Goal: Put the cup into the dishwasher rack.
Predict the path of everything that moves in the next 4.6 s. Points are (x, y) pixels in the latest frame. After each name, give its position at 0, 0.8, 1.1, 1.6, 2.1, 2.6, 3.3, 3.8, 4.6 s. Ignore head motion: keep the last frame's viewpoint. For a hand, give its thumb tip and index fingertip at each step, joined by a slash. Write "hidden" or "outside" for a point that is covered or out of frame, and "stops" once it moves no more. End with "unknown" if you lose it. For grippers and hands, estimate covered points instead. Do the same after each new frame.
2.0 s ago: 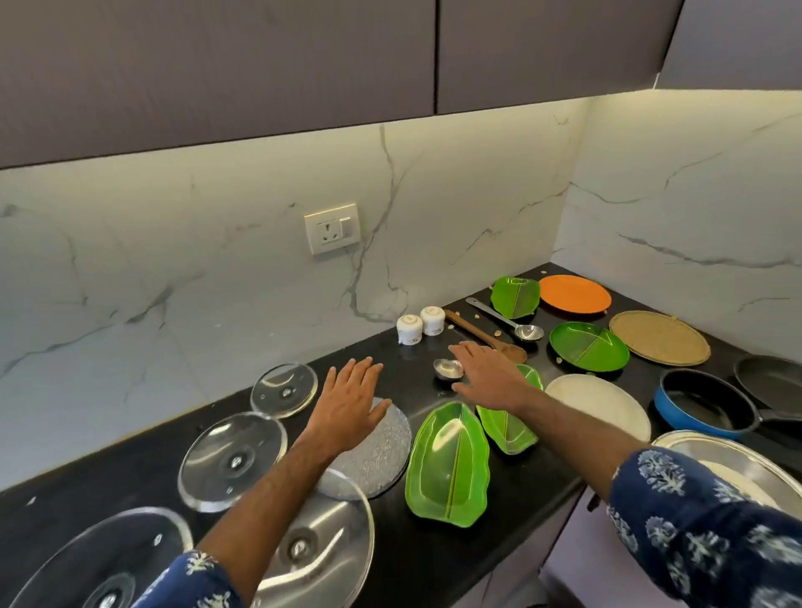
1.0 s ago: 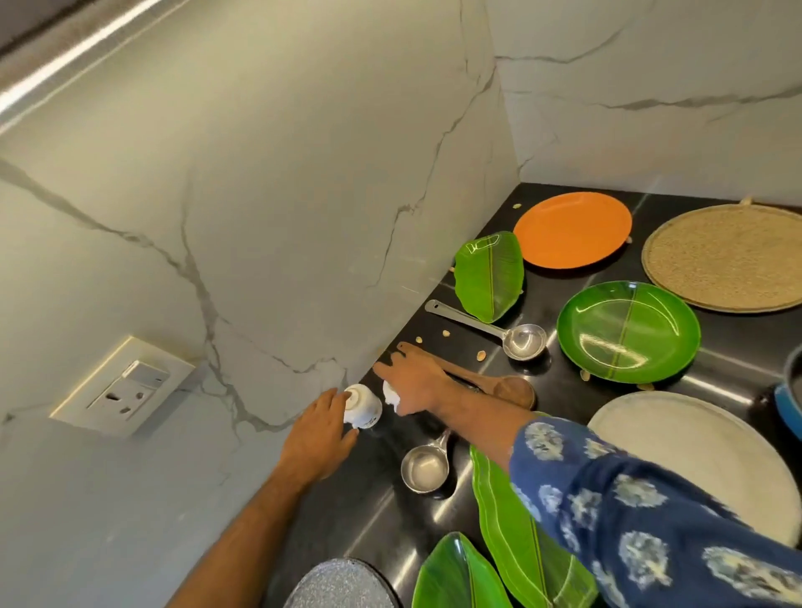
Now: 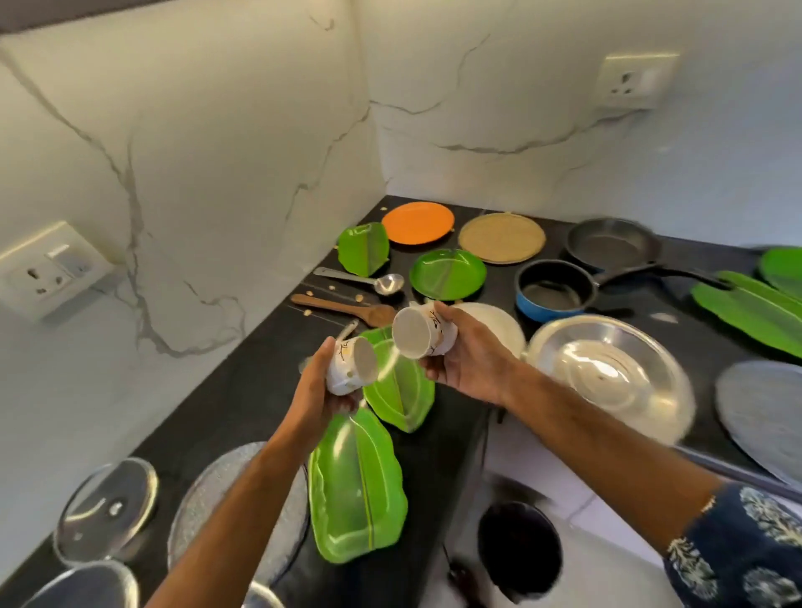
small white patterned cup: (352, 365) outside outside outside outside outside outside outside outside
small white patterned cup: (424, 331) outside outside outside outside outside outside stops
left hand: (335, 341)/(363, 364) outside outside outside outside outside outside outside outside
right hand: (430, 307)/(408, 329) outside outside outside outside outside outside outside outside

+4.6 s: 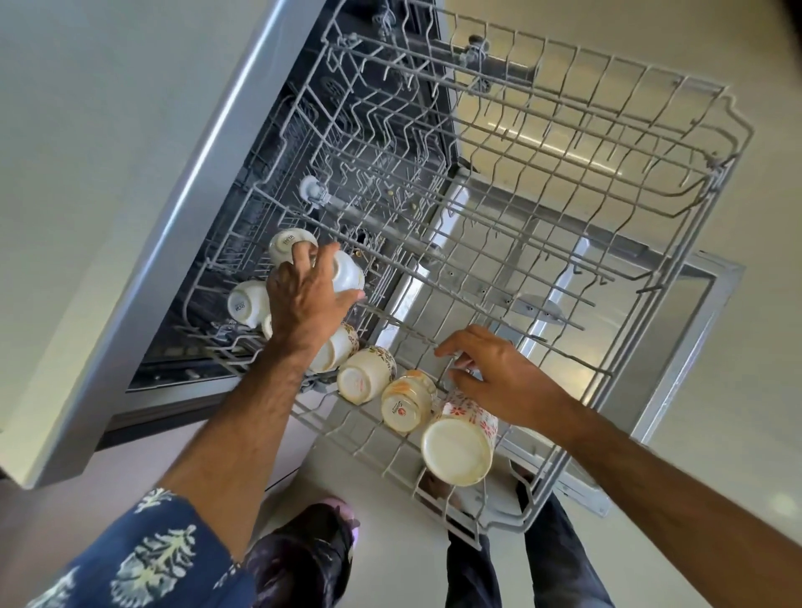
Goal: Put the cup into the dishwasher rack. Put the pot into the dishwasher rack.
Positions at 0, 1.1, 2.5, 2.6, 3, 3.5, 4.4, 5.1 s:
blue saucepan with black handle: outside outside outside outside outside outside hidden (401, 287)
left hand: (363, 295)/(332, 248) outside outside outside outside outside unknown
right hand: (454, 371)/(439, 352) outside outside outside outside outside unknown

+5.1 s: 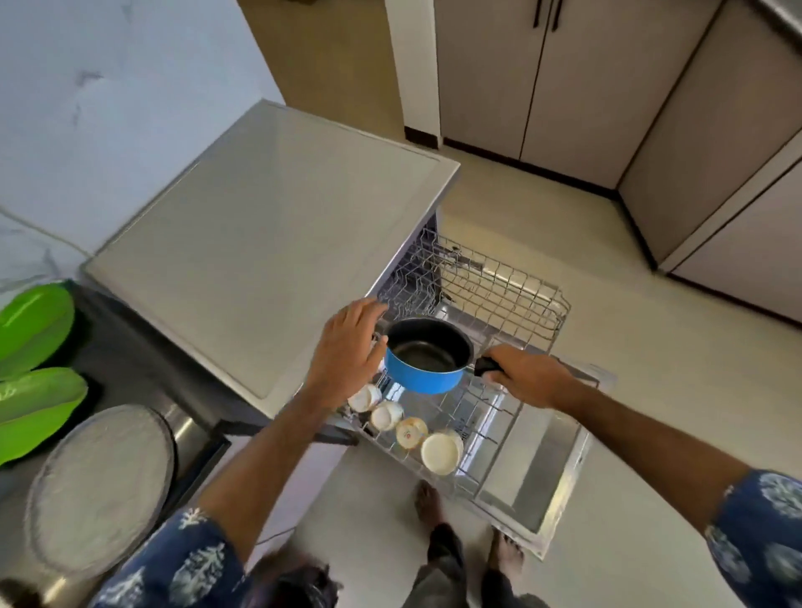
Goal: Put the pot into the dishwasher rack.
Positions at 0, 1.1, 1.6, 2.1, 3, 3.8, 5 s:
blue saucepan with black handle: (427, 355) (402, 289) stops
black frying pan with blue underside: outside outside outside outside outside outside (156, 461)
left hand: (382, 339)/(381, 306) (364, 313)/(366, 262) (366, 312)/(365, 262) (366, 340)/(351, 293) outside outside (74, 475)/(71, 457)
right hand: (485, 370)/(485, 364) (433, 303)/(433, 295) (440, 317)/(437, 292) (409, 329)/(396, 302) outside outside (265, 510)/(270, 476)

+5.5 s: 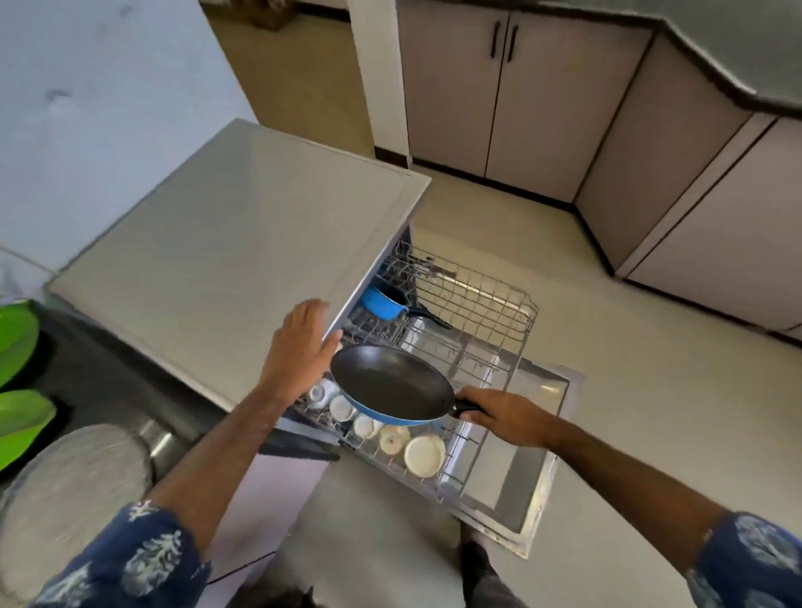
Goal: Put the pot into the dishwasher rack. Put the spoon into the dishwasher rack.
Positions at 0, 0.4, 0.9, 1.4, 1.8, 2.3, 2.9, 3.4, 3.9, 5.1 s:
black frying pan with blue underside: (391, 384) (395, 354) (405, 358) stops
left hand: (336, 332)/(326, 306) (344, 333)/(334, 283) (344, 338)/(333, 284) (345, 339)/(333, 283) (350, 347)/(330, 288) outside/(96, 556) outside outside outside outside
right hand: (458, 413)/(456, 407) (446, 374)/(444, 372) (455, 379)/(452, 369) (467, 387)/(459, 367) (436, 372)/(429, 352) (190, 509)/(150, 464) outside outside outside outside

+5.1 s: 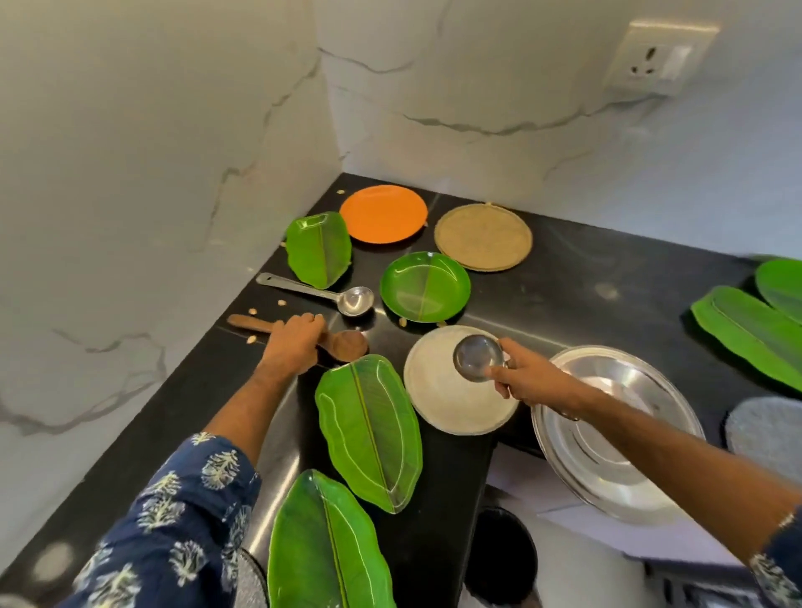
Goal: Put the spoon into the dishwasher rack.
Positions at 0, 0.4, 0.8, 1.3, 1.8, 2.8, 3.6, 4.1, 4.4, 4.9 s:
steel ladle with thin handle: (479, 359) (506, 381) (639, 430) outside outside outside outside outside stops
wooden spoon: (313, 336) (327, 306) (461, 304) outside outside outside outside outside outside outside
left hand: (309, 350)/(320, 330) (317, 322)/(318, 306) (511, 338)/(490, 311) outside outside outside outside outside outside outside
right hand: (483, 367)/(481, 354) (518, 370)/(507, 371) (652, 424)/(638, 420) outside outside outside outside outside outside outside

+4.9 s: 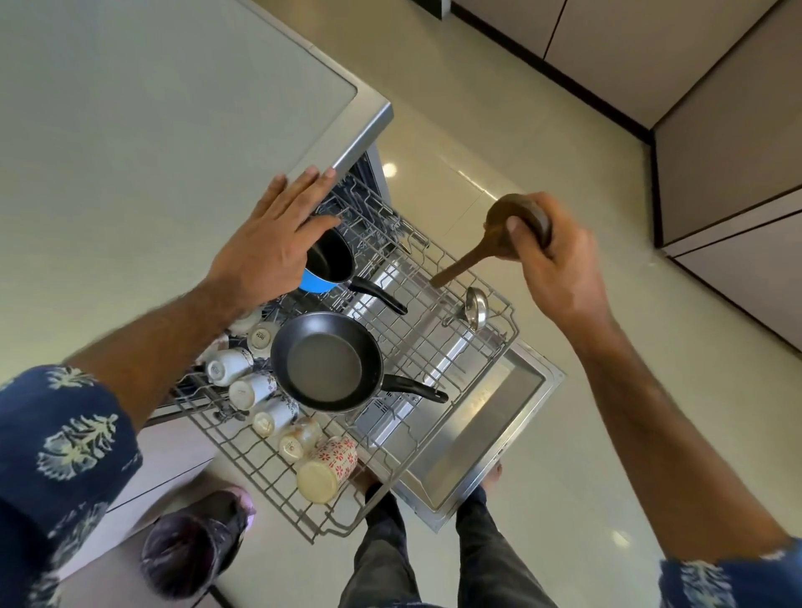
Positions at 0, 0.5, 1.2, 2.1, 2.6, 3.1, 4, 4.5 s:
wooden spoon: (496, 241) (434, 282) (441, 317) hidden hidden hidden hidden hidden
left hand: (292, 242)/(329, 207) (299, 240)/(323, 218) (338, 288)/(336, 218) outside outside outside outside outside
right hand: (514, 223)/(504, 212) (434, 283)/(430, 273) (480, 346)/(457, 306) outside outside outside outside outside

